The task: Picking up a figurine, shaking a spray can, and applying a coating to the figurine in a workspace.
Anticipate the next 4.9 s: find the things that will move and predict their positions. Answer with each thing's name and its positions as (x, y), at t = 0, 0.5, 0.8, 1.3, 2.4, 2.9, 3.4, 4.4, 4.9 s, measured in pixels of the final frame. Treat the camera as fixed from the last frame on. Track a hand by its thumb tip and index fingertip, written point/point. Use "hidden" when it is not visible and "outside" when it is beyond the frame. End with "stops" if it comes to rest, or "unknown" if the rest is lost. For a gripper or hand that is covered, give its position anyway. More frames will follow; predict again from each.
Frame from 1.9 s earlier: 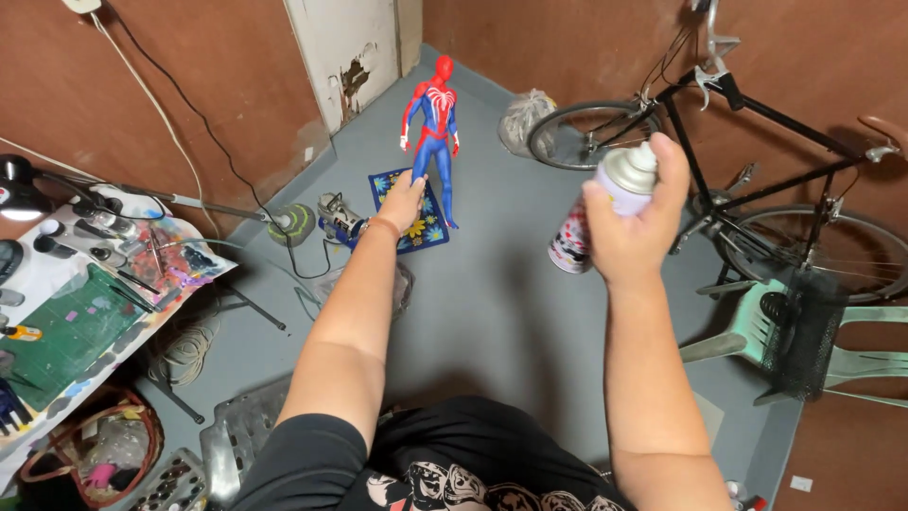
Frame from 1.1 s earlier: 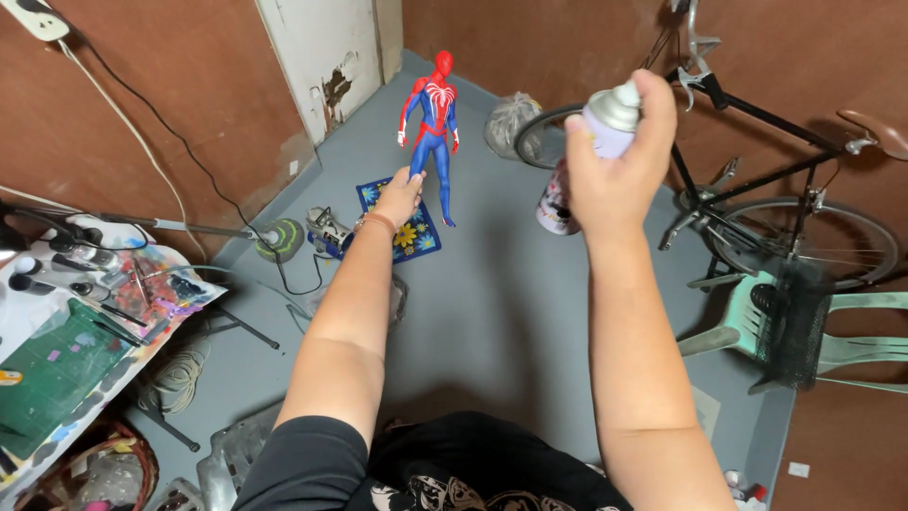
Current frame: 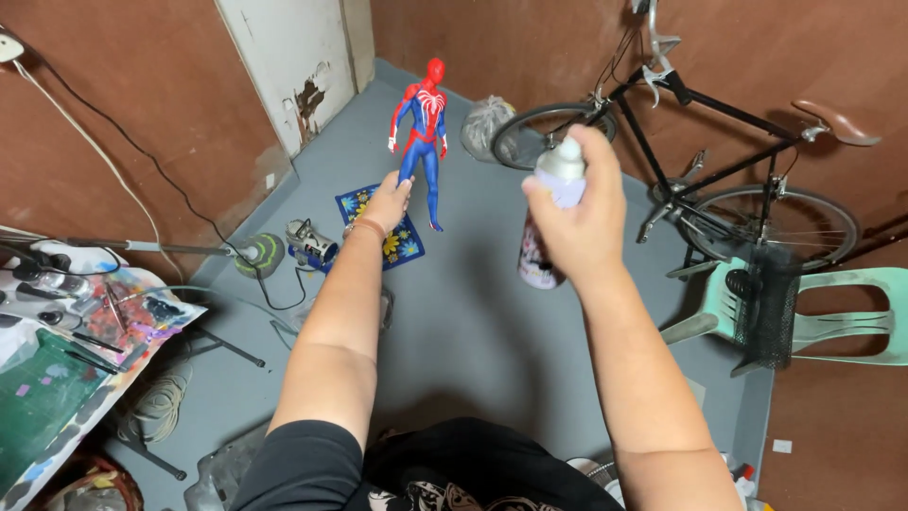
red and blue Spider-Man figurine: (423, 136) (429, 141) (429, 139) (431, 149) (428, 138) (427, 130) (429, 130) (443, 177) (432, 170)
lavender spray can with red pattern: (550, 217) (517, 268) (561, 177) (542, 174) (532, 189) (534, 205) (517, 248) (622, 337) (589, 349)
left hand: (406, 180)/(413, 180) (409, 183)/(417, 183) (410, 184)/(418, 184) (412, 185)/(416, 180) (413, 184)/(422, 182) (416, 180)/(427, 179) (421, 180)/(430, 179) (426, 218)/(434, 213) (415, 206)/(427, 210)
right hand: (525, 183)/(573, 128) (491, 239)/(518, 189) (534, 137)/(591, 86) (520, 138)/(562, 86) (504, 162)/(537, 106) (507, 179)/(541, 126) (487, 225)/(513, 173) (622, 307)/(660, 281) (582, 318)/(610, 290)

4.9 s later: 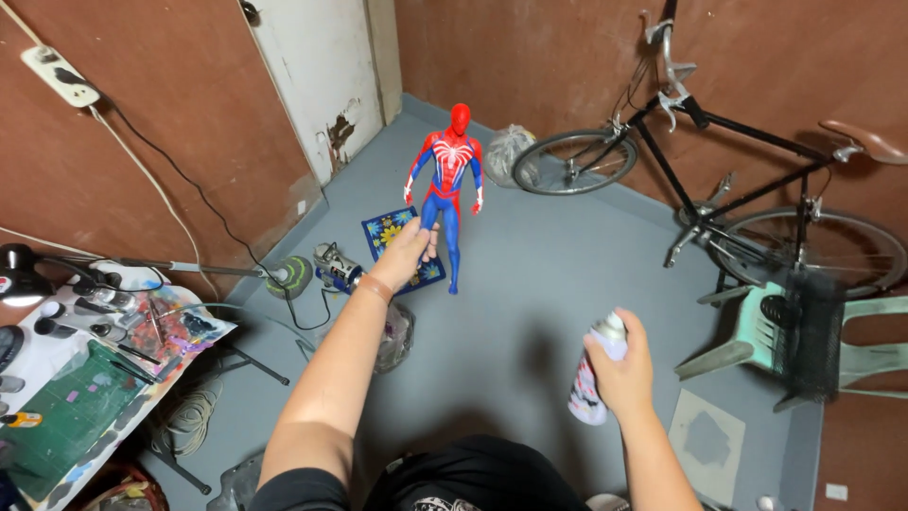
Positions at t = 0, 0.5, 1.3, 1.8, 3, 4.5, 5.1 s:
red and blue Spider-Man figurine: (444, 194) (439, 203) (428, 195) (425, 172) (432, 167) (442, 176) (418, 164)
lavender spray can with red pattern: (597, 370) (554, 221) (540, 256) (539, 256) (543, 264) (573, 216) (525, 283)
left hand: (428, 228)/(440, 232) (424, 229)/(420, 224) (411, 219)/(404, 215) (409, 204)/(404, 204) (411, 204)/(413, 205) (424, 215)/(432, 224) (413, 206)/(426, 210)
right hand: (589, 339)/(619, 311) (530, 191)/(565, 154) (515, 226)/(540, 186) (513, 231)/(538, 188) (517, 240)/(547, 195) (555, 180)/(603, 138) (499, 254)/(525, 205)

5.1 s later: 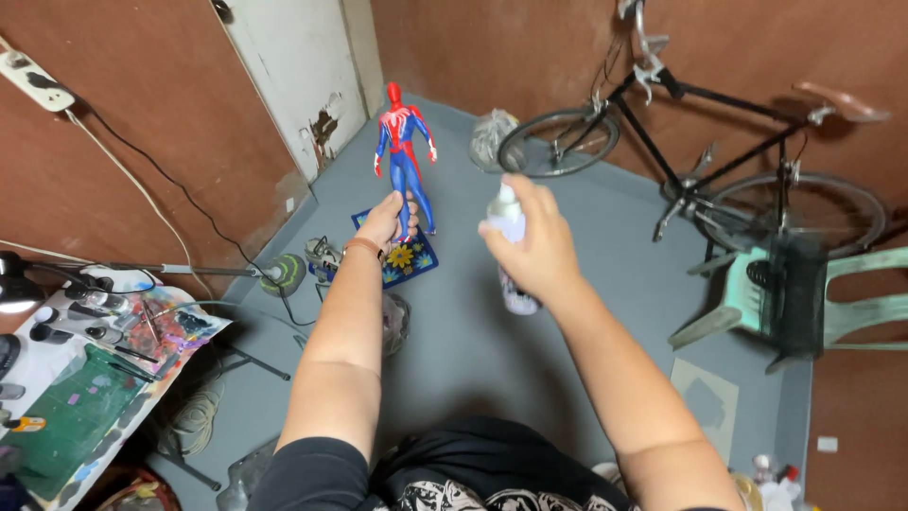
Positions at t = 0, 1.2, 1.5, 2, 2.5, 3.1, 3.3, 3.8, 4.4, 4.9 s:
red and blue Spider-Man figurine: (402, 148) (422, 160) (425, 164) (423, 171) (420, 203) (450, 253) (448, 254) (432, 234) (400, 204) (363, 193)
lavender spray can with red pattern: (512, 251) (527, 205) (481, 279) (585, 258) (686, 347) (690, 347) (687, 339) (675, 336) (650, 344) (618, 340)
left hand: (400, 190)/(413, 193) (414, 198)/(419, 205) (417, 199)/(420, 214) (405, 213)/(408, 210) (406, 243)/(416, 246) (434, 288)/(445, 285) (431, 287)/(438, 287) (420, 266)/(420, 255) (405, 247)/(414, 247) (372, 241)/(382, 241)
right hand: (484, 225)/(506, 174) (501, 175)/(534, 128) (453, 258)/(466, 211) (573, 234)/(617, 193) (707, 315)/(734, 292) (708, 309)/(727, 289) (697, 302)/(720, 280) (691, 294)/(708, 276) (670, 310)/(685, 291) (627, 307)/(649, 287)

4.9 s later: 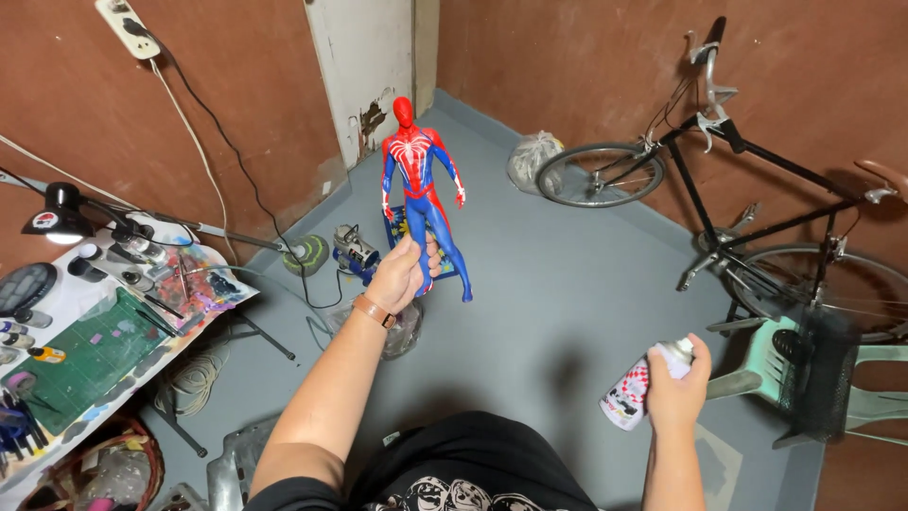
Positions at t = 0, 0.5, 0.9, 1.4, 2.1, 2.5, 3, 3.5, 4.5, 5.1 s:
red and blue Spider-Man figurine: (420, 193) (391, 188) (396, 199) (416, 212) (441, 214) (483, 206) (516, 207) (498, 210) (453, 197) (447, 194)
lavender spray can with red pattern: (645, 385) (602, 377) (578, 376) (576, 378) (602, 383) (656, 364) (678, 356) (682, 327) (570, 206) (561, 202)
left hand: (419, 241)/(429, 243) (391, 238)/(399, 249) (393, 251)/(403, 254) (407, 252)/(411, 252) (432, 251)/(435, 250) (473, 238)/(473, 230) (504, 247)/(511, 249) (487, 255)/(482, 246) (435, 222)/(439, 222) (432, 222)/(425, 218)
right hand: (661, 354)/(685, 338) (626, 345)/(650, 332) (583, 337)/(617, 328) (582, 342)/(620, 334) (613, 352)/(645, 341) (667, 334)/(694, 319) (699, 322)/(712, 308) (683, 295)/(707, 271) (554, 174)/(587, 137) (539, 177)/(570, 139)

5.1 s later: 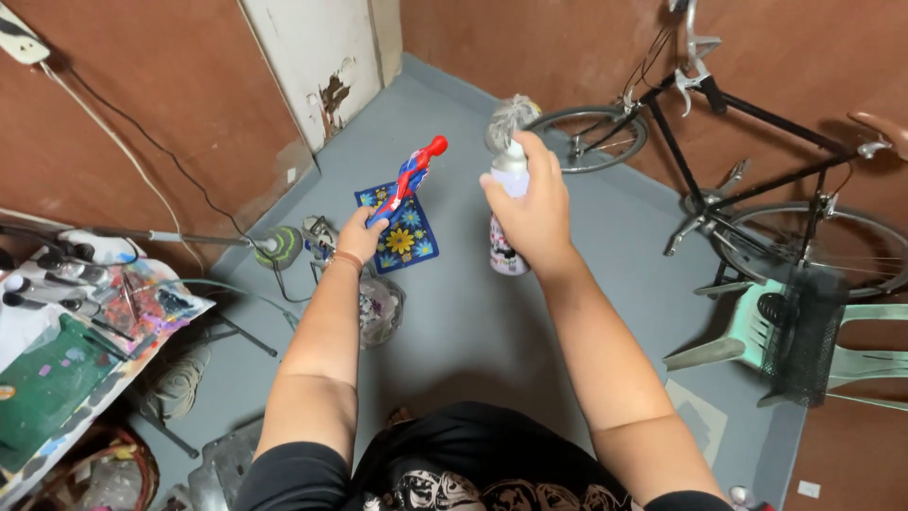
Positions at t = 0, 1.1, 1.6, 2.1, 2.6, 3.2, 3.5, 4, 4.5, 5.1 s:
red and blue Spider-Man figurine: (403, 187) (407, 141) (418, 135) (419, 138) (424, 140) (423, 146) (409, 141) (412, 137) (417, 142) (428, 154)
lavender spray can with red pattern: (509, 210) (511, 210) (495, 232) (508, 217) (491, 218) (517, 218) (527, 225) (504, 222) (515, 210) (499, 208)
left hand: (388, 221)/(381, 216) (370, 185)/(372, 183) (379, 178)/(383, 171) (381, 175)/(385, 164) (383, 173)/(386, 167) (382, 180)/(384, 178) (371, 183)/(373, 179) (383, 178)/(379, 180) (382, 186)/(383, 182) (389, 191)/(394, 185)
right hand: (482, 183)/(515, 135) (485, 189)/(512, 151) (471, 212)/(493, 169) (483, 194)/(509, 152) (464, 197)/(486, 155) (494, 191)/(521, 157) (511, 195)/(544, 163) (478, 203)/(501, 162) (494, 185)/(524, 147) (476, 183)/(499, 147)

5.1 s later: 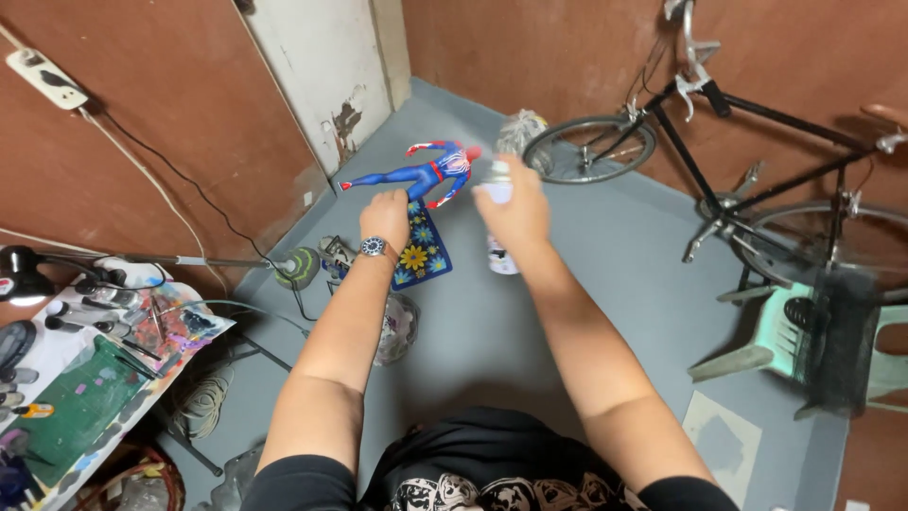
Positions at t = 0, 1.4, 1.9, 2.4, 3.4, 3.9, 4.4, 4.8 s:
red and blue Spider-Man figurine: (433, 172) (397, 169) hidden hidden (359, 207) (365, 207) (353, 204) (356, 199)
lavender spray can with red pattern: (499, 220) (525, 306) (678, 436) (641, 390) (608, 354) (608, 355) (600, 355) (595, 351)
left hand: (397, 209)/(401, 203) (413, 200)/(402, 212) unknown
right hand: (475, 196)/(497, 161) (504, 283)/(522, 246) (683, 402)/(713, 387) (639, 359)/(675, 338) (618, 317)/(641, 295) (614, 321)/(641, 300) (610, 317)/(636, 299) (599, 317)/(628, 296)

